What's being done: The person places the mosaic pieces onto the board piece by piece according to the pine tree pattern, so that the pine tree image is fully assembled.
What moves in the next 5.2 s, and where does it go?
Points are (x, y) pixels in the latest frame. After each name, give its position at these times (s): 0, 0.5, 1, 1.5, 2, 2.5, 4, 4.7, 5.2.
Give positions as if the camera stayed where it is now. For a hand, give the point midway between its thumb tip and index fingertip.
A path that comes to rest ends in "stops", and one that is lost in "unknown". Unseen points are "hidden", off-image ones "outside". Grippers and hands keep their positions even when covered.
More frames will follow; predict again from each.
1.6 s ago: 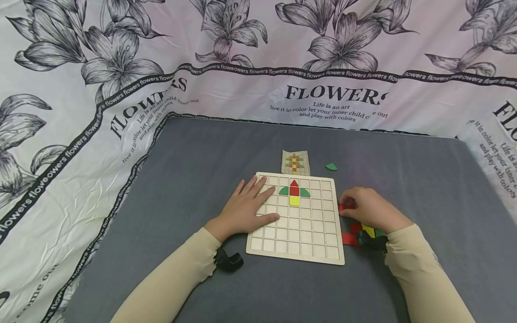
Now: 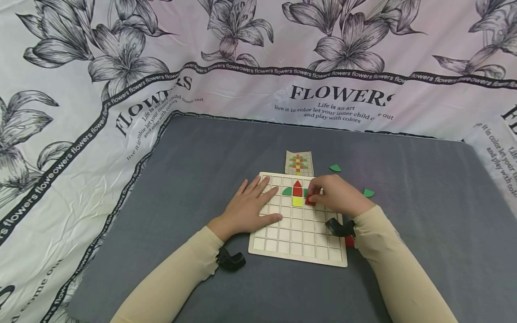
red square tile: hidden hidden hidden hidden hidden (356, 208) (324, 194) (298, 187) (290, 196)
right hand: (313, 200) (310, 202) (313, 204) (327, 204) (346, 203) (355, 210) (325, 195) (303, 188) (292, 194)

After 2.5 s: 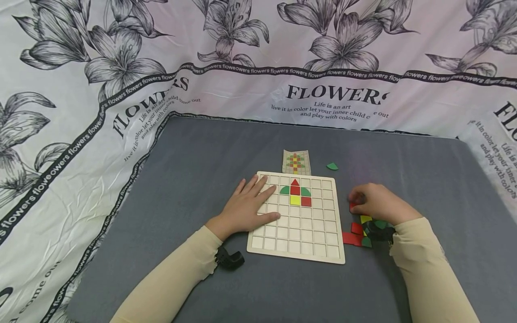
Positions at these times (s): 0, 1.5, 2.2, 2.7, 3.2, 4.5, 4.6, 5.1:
red square tile: (353, 205) (321, 193) (295, 186) (288, 194) (284, 196) stops
right hand: (352, 207) (322, 194) (300, 187) (289, 193) (284, 194) (294, 191) (297, 188) (320, 166)

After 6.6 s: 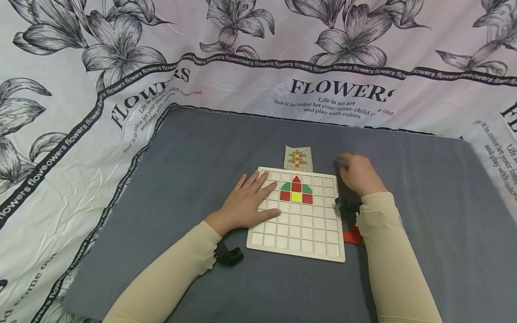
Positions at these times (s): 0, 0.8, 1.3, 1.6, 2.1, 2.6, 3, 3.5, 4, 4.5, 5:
green quarter-circle tile: (339, 164) (332, 177) (322, 193) (319, 197) stops
right hand: (343, 162) (335, 176) (327, 191) (325, 196) (322, 197) (321, 198) (335, 190) (358, 179) (365, 185) (366, 190) (359, 190)

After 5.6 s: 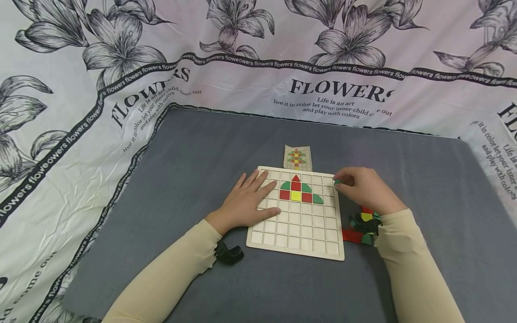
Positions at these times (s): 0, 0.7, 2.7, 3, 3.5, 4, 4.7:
green quarter-circle tile: (338, 181) (304, 182) (274, 194) stops
right hand: (337, 183) (306, 183) (278, 193) (280, 193) (293, 194) (315, 192) (344, 206)

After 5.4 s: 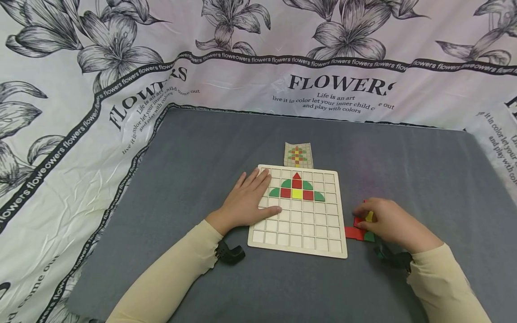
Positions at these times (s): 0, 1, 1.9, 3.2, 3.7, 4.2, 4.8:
red square tile: (359, 223) (339, 208) (295, 204) stops
right hand: (357, 222) (339, 209) (296, 203) (305, 204) (326, 202) (349, 204) (375, 208)

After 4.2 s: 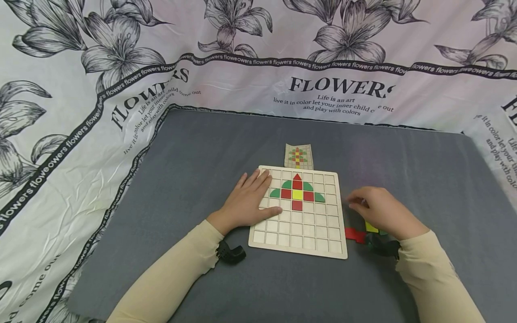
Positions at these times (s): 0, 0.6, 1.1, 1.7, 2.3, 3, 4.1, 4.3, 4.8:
green quarter-circle tile: (383, 210) (383, 210) (384, 209) (376, 201) (337, 200) (310, 203) stops
right hand: (349, 205) (375, 209) (381, 210) (371, 205) (336, 204) (310, 207) (318, 207) (334, 201) (362, 206)

